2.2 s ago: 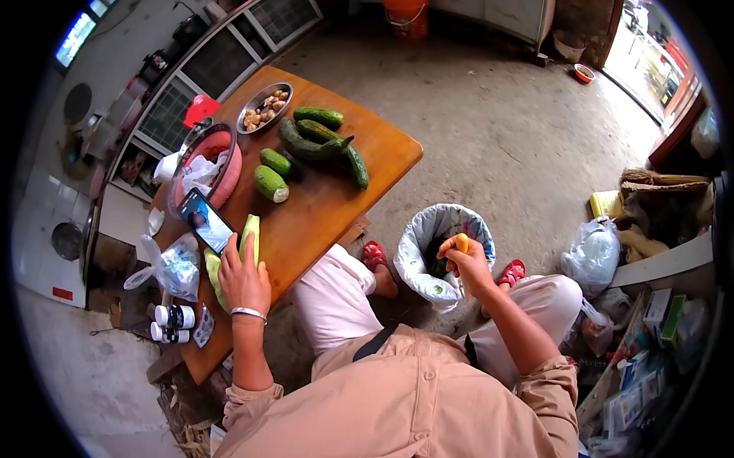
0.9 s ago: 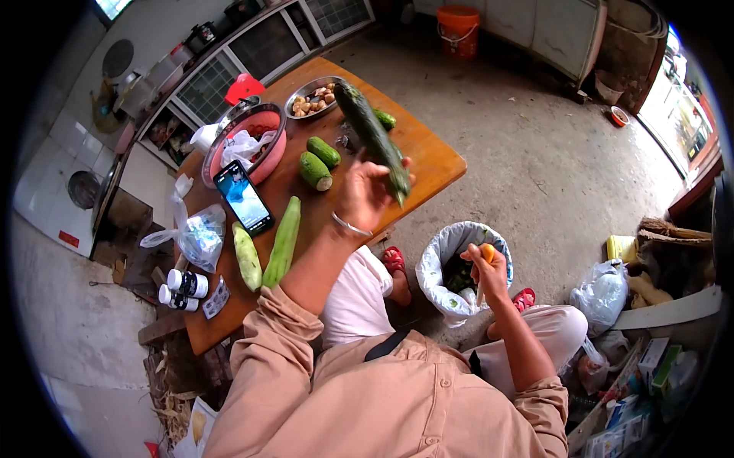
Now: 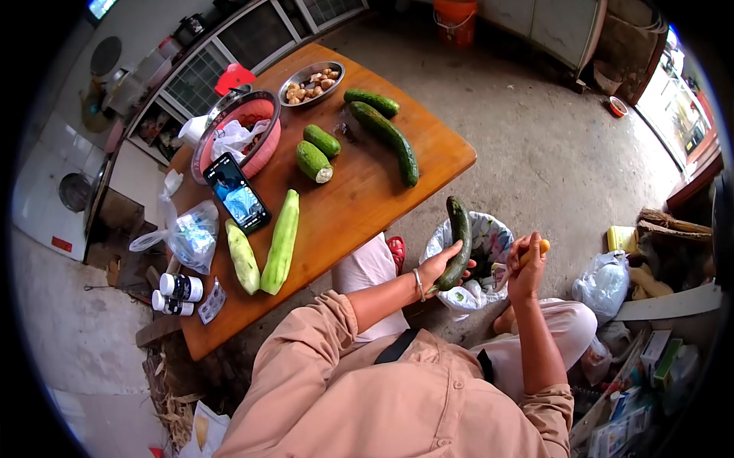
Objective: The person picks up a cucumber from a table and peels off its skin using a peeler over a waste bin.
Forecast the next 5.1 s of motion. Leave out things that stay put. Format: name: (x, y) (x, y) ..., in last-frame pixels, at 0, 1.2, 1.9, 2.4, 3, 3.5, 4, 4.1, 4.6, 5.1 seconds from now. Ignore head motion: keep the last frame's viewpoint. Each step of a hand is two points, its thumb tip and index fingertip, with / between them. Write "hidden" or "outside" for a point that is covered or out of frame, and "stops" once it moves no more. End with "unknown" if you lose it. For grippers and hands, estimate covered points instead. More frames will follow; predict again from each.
long curved green cucumber: (460, 243) (474, 238) (471, 236) (469, 231) (471, 229) (465, 243) (459, 259) (459, 258) (459, 265) (457, 273)
orange-handled peeler: (525, 256) (522, 245) (488, 239) (483, 236) (481, 235) (480, 239) (494, 228) (496, 227) (506, 223) (511, 228)
left hand: (460, 241)/(471, 256) (466, 226)/(483, 238) (463, 230)/(483, 241) (462, 219)/(486, 230) (469, 236)/(486, 243) (467, 243)/(482, 246) (457, 246)/(472, 255) (458, 244)/(472, 254) (451, 258)/(466, 264) (445, 266)/(455, 283)
right hand: (539, 233)/(526, 246) (550, 223)/(535, 244) (494, 218)/(492, 243) (485, 218)/(488, 240) (483, 214)/(485, 237) (485, 214)/(486, 238) (503, 201)/(500, 221) unknown

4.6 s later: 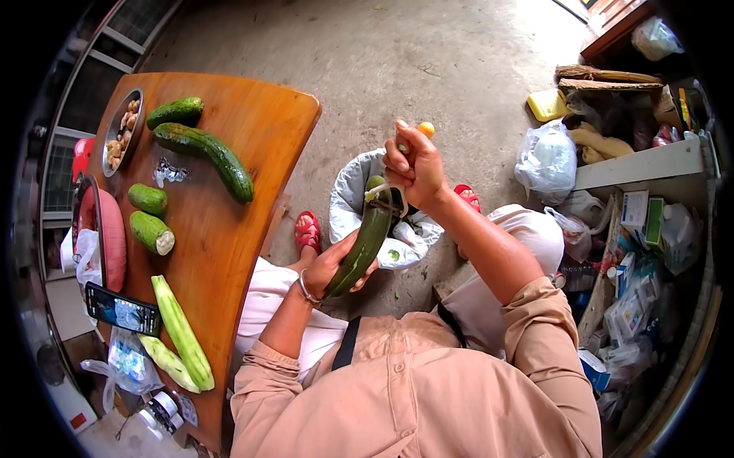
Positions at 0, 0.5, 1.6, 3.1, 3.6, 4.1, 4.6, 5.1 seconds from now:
long curved green cucumber: (369, 240) (370, 256) (332, 218) (363, 237) (364, 238) (353, 215) (333, 217) (351, 244)
orange-handled peeler: (404, 166) (414, 165) (409, 202) (381, 183) (417, 148) (393, 199) (413, 190) (363, 220)
left hand: (355, 238)/(378, 233) (351, 260)/(376, 263) (318, 207)/(343, 212) (352, 216)/(376, 219) (333, 249)/(367, 245) (339, 211)/(359, 210) (321, 204)/(351, 199) (342, 199)/(365, 199)
right hand: (403, 121)/(410, 147) (412, 122)/(418, 144) (395, 198)/(405, 190) (376, 141)/(384, 167) (412, 110)/(417, 130) (370, 206)/(374, 197) (397, 165)/(401, 180) (349, 182)/(361, 213)

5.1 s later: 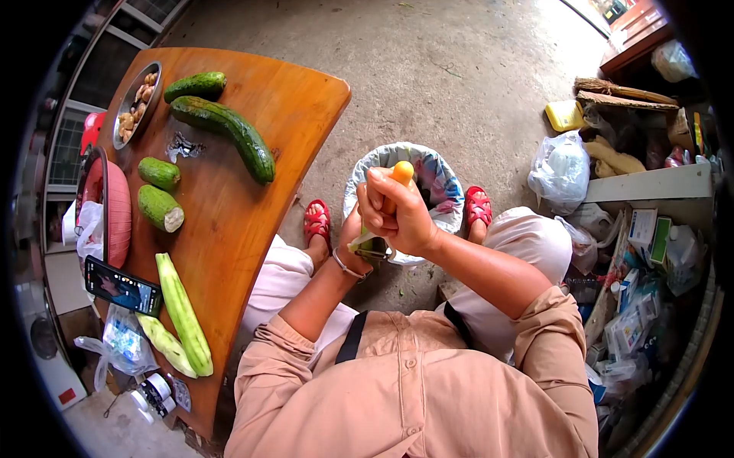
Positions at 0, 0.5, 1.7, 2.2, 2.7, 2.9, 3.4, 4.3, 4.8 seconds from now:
long curved green cucumber: (367, 235) (374, 224) (347, 201) (364, 228) (371, 229) (366, 224) (356, 201) (339, 201) (370, 199)
orange-handled peeler: (387, 211) (421, 153) (426, 197) (385, 213) (413, 162) (441, 146) (385, 211) (421, 208) (404, 211)
left hand: (362, 188)/(386, 190) (362, 206)/(387, 221) (333, 188)/(361, 189) (360, 190)/(387, 192) (367, 202)/(392, 212) (353, 204)/(382, 214) (339, 193)/(364, 211) (323, 187)/(348, 190) (358, 184)/(388, 185)
right hand: (376, 170)/(385, 204) (428, 109)/(425, 130) (407, 187)/(418, 193) (375, 180)/(378, 208) (417, 116)/(410, 139) (451, 105)/(445, 122) (357, 214)/(371, 217) (411, 210)/(420, 202) (403, 174)/(404, 205)

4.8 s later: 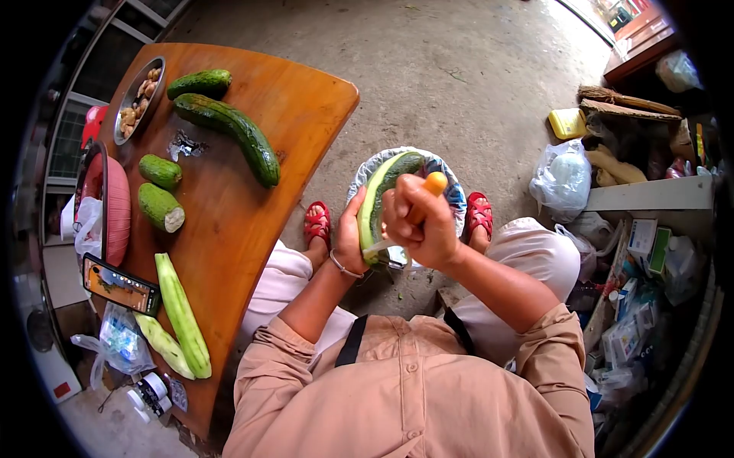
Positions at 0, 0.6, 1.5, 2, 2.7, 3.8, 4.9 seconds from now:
long curved green cucumber: (374, 204) (373, 229) (367, 207) (359, 206) (385, 224) (375, 210) (379, 204)
orange-handled peeler: (411, 219) (415, 181) (401, 204) (437, 190) (460, 164) (420, 190) (402, 222)
left hand: (363, 188)/(392, 190) (369, 195)/(392, 207) (355, 199)/(372, 203) (343, 191)/(366, 195) (376, 219)/(388, 213) (379, 214)/(369, 189) (370, 191)/(409, 191)
right hand: (411, 181)/(410, 213) (417, 139)/(412, 167) (378, 207)/(391, 211) (421, 178)/(425, 184) (471, 126)/(464, 140) (399, 190)/(409, 196) (399, 179)/(407, 210)

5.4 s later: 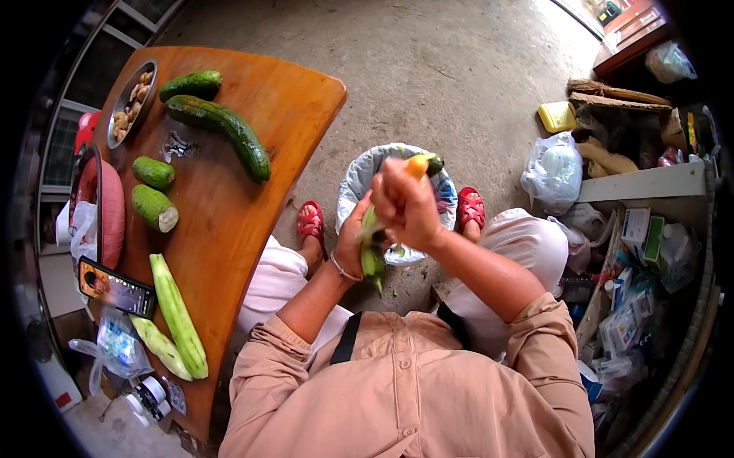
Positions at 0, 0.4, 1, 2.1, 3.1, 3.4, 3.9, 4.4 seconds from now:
long curved green cucumber: (372, 224) (374, 226) (364, 214) (369, 232) (360, 216) (365, 210) (375, 219) (361, 217)
orange-handled peeler: (398, 200) (428, 167) (423, 170) (395, 187) (412, 182) (422, 179) (457, 158) (410, 202)
left hand: (363, 192)/(392, 199) (367, 196)/(391, 211) (346, 200)/(372, 205) (356, 207)/(384, 213) (360, 215)/(355, 199) (369, 216)/(359, 196) (374, 226)/(370, 206) (346, 195)/(370, 200)
right hand: (393, 160)/(400, 192) (438, 121)/(437, 151) (399, 154)/(410, 174) (391, 146)/(396, 171) (395, 179)/(397, 184) (402, 162)/(405, 173) (461, 121)/(460, 132) (413, 159)/(413, 175)

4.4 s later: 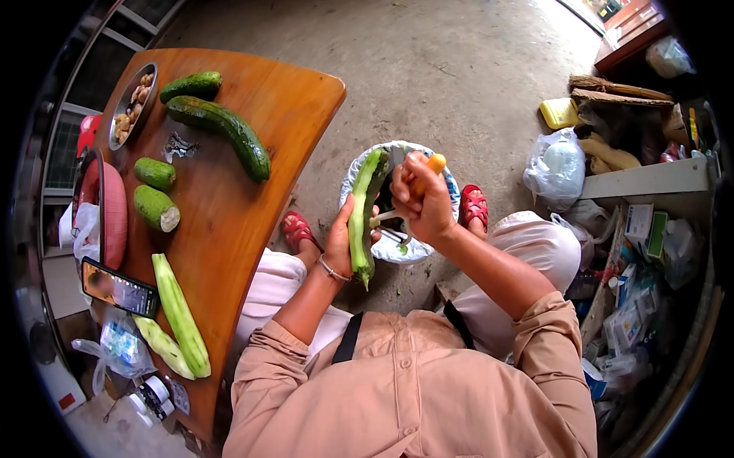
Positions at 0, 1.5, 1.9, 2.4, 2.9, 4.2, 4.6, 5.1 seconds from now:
long curved green cucumber: (362, 215) (361, 221) (356, 215) (379, 237) (367, 232) (374, 234) (362, 222) (368, 231)
orange-handled peeler: (412, 199) (396, 178) (405, 190) (399, 187) (455, 154) (439, 149) (393, 203) (417, 171)
left hand: (348, 193)/(372, 198) (345, 201)/(370, 208) (337, 198)/(364, 205) (369, 208)/(394, 218) (354, 211)/(375, 213) (363, 211)/(388, 223) (350, 197)/(375, 204) (361, 209)/(385, 218)
right hand: (414, 155)/(414, 171) (368, 174)/(383, 183) (399, 193)/(405, 187) (393, 153)/(390, 171) (458, 116)/(454, 130) (440, 112)/(437, 128) (380, 211)/(388, 210) (400, 165)/(410, 172)

